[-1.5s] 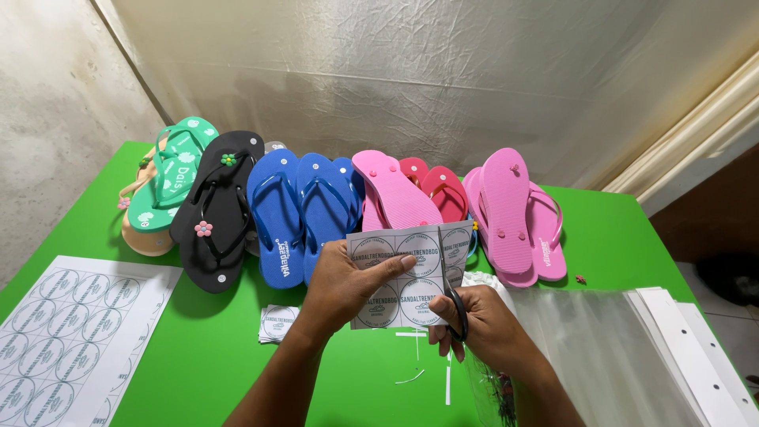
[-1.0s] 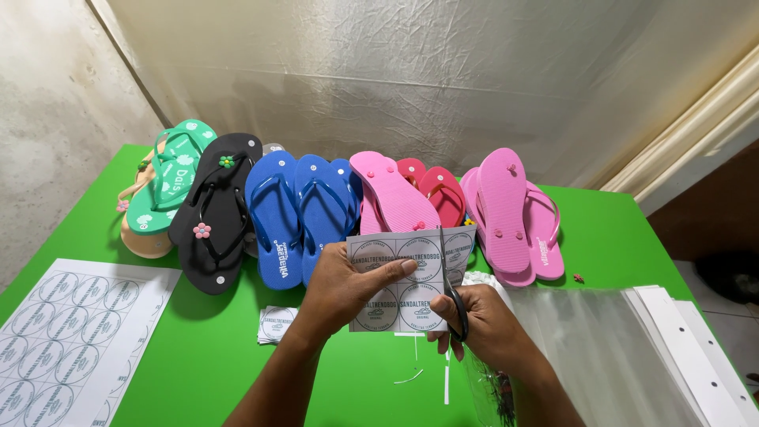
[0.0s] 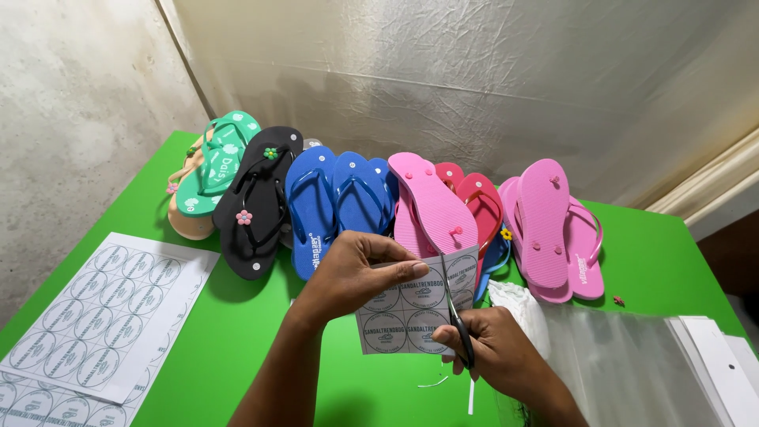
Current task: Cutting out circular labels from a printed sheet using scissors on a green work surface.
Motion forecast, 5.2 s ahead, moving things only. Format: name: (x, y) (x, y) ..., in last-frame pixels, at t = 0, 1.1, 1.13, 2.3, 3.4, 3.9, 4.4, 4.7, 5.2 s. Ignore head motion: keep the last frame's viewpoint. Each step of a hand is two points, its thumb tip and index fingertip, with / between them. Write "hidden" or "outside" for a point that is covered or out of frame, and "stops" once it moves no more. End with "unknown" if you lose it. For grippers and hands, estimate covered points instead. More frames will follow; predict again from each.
black-handled scissors: (454, 316) (538, 273) (539, 273) (553, 273) (546, 281) (543, 282) (533, 285) (530, 278) (530, 276)
square piece of printed label sheet: (406, 308) (387, 339) (388, 340) (395, 376) stops
paper strip with two circular labels: hidden (460, 337) (460, 337) (462, 324) (477, 306) (450, 240) (456, 248) (451, 253) (456, 271)
left hand: (426, 272)/(423, 274) (421, 326)/(415, 320) (424, 327)/(417, 318) (470, 313)/(461, 306) (472, 299)/(460, 307) (435, 241)/(435, 250) (445, 247)/(442, 259) (444, 245)/(439, 255) (453, 256)/(448, 261)
right hand: (436, 332)/(454, 362) (526, 285)/(501, 324) (527, 285)/(502, 324) (528, 276)/(504, 307) (503, 282)/(540, 269) (506, 281)/(531, 270) (493, 284)/(521, 269) (484, 289)/(517, 274) (487, 284)/(508, 278)

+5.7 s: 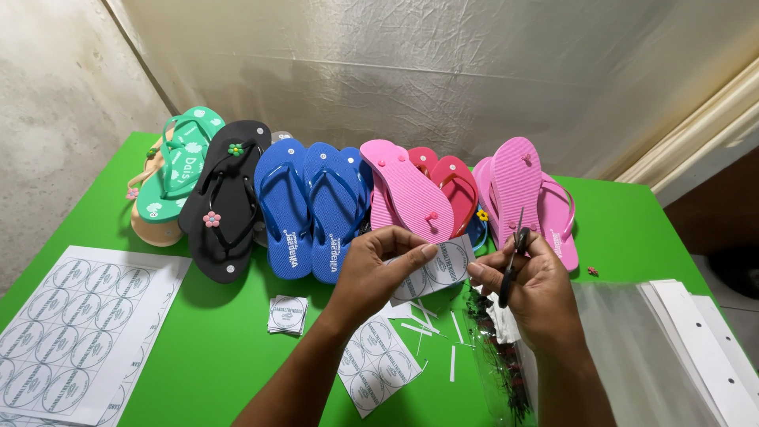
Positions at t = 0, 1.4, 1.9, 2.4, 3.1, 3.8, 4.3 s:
black-handled scissors: (514, 257) (450, 289) (448, 291) (447, 289) stops
paper strip with two circular labels: (429, 270) (392, 227) (396, 230) stops
left hand: (433, 252)/(428, 253) (423, 236)/(423, 228) (427, 236)/(428, 231) stops
right hand: (475, 270)/(505, 253) (434, 291)/(430, 310) (434, 294)/(426, 327) (435, 295)/(429, 329) (434, 293)/(433, 331) stops

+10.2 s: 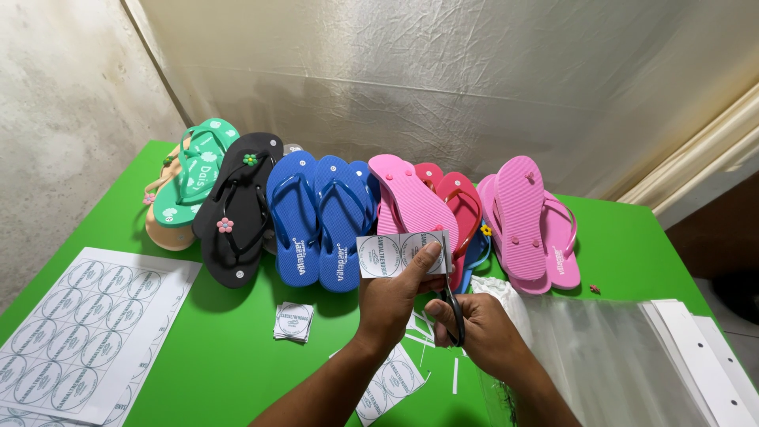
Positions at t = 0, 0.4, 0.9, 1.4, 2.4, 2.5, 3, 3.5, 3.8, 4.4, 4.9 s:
black-handled scissors: (449, 297) (448, 297) (452, 296) (452, 295) (451, 294) (451, 294) (451, 295) (451, 293) (451, 293) (498, 287) (522, 275)
paper strip with two circular labels: (402, 255) (402, 256) (407, 258) (406, 258) (405, 257) (405, 258) (405, 257) (405, 256) (402, 257) (405, 257) (449, 256)
left hand: (435, 248)/(435, 248) (432, 246)/(432, 245) (436, 248)/(433, 244) (437, 247)/(433, 244) (435, 248)/(432, 243) (435, 247)/(430, 243) (436, 246)/(431, 243) (434, 248)/(431, 242) (431, 246)/(432, 240) (439, 251)/(435, 242) (446, 257)/(450, 254)
right hand: (428, 305)/(440, 344) (427, 304)/(436, 342) (432, 302)/(437, 342) (431, 302)/(439, 343) (430, 303)/(444, 343) (429, 302)/(444, 343) (429, 301)/(444, 342) (426, 302)/(446, 344) (429, 300)/(447, 343) (488, 293)/(469, 330) (484, 277)/(513, 259)

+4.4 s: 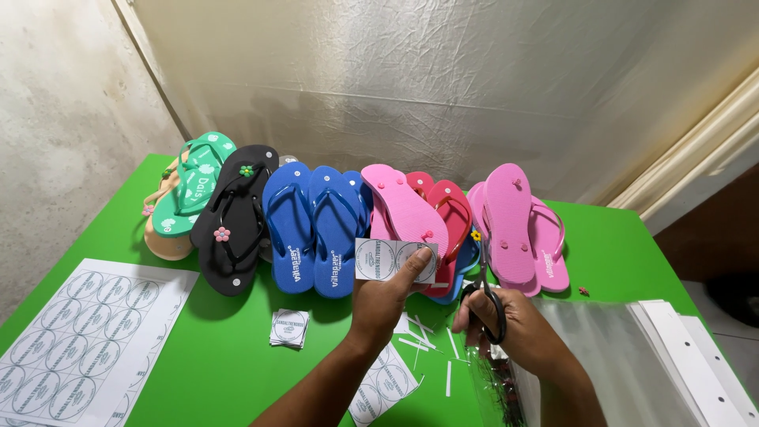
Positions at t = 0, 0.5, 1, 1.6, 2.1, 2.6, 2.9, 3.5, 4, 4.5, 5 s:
black-handled scissors: (485, 288) (508, 277) (550, 261) (541, 261) (551, 262) (530, 275) (494, 285) (452, 305) (476, 275) (458, 290) (457, 291)
paper strip with two circular labels: (395, 261) (438, 260) (466, 252) (460, 254) (432, 240) (422, 230) (418, 220) (421, 220) (455, 232) stops
left hand: (428, 255)/(424, 246) (434, 260)/(438, 258) (385, 234)/(428, 255) (438, 265)/(438, 264) (420, 252)/(419, 255) (408, 245)/(407, 243) (401, 236)/(401, 234) (409, 234)/(408, 233) (442, 249)/(439, 258) stops
right hand: (475, 294)/(459, 331) (472, 280)/(500, 262) (504, 271)/(537, 259) (496, 274)/(528, 260) (532, 262)/(512, 262) (511, 292)/(480, 294) (465, 304)/(461, 324) (448, 329)/(437, 337) (470, 283)/(444, 309) (451, 300)/(438, 327) (449, 297)/(442, 332)

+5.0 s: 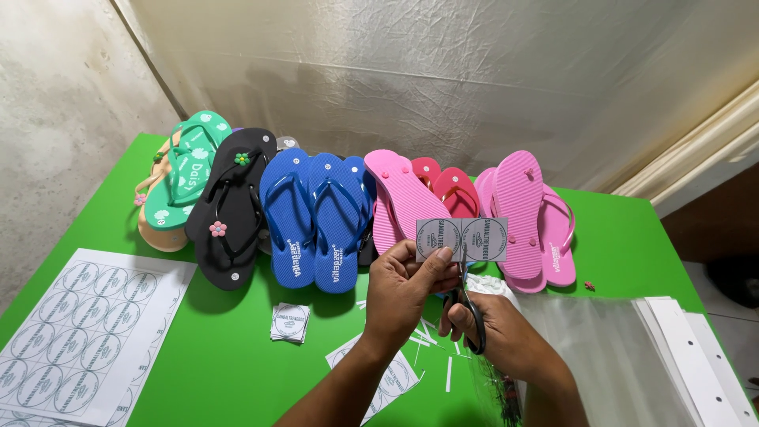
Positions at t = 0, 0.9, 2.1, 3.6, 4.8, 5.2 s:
paper strip with two circular labels: (461, 240) (463, 240) (459, 238) (445, 242) (447, 251) (447, 252)
left hand: (446, 254)/(444, 258) (449, 255)/(447, 257) (447, 251)/(429, 270) (432, 243)/(430, 244) (438, 244)/(434, 244) (436, 247)/(437, 247)
right hand: (454, 306)/(445, 336) (454, 303)/(446, 337) (445, 303)/(449, 341) (431, 313)/(448, 346) stops

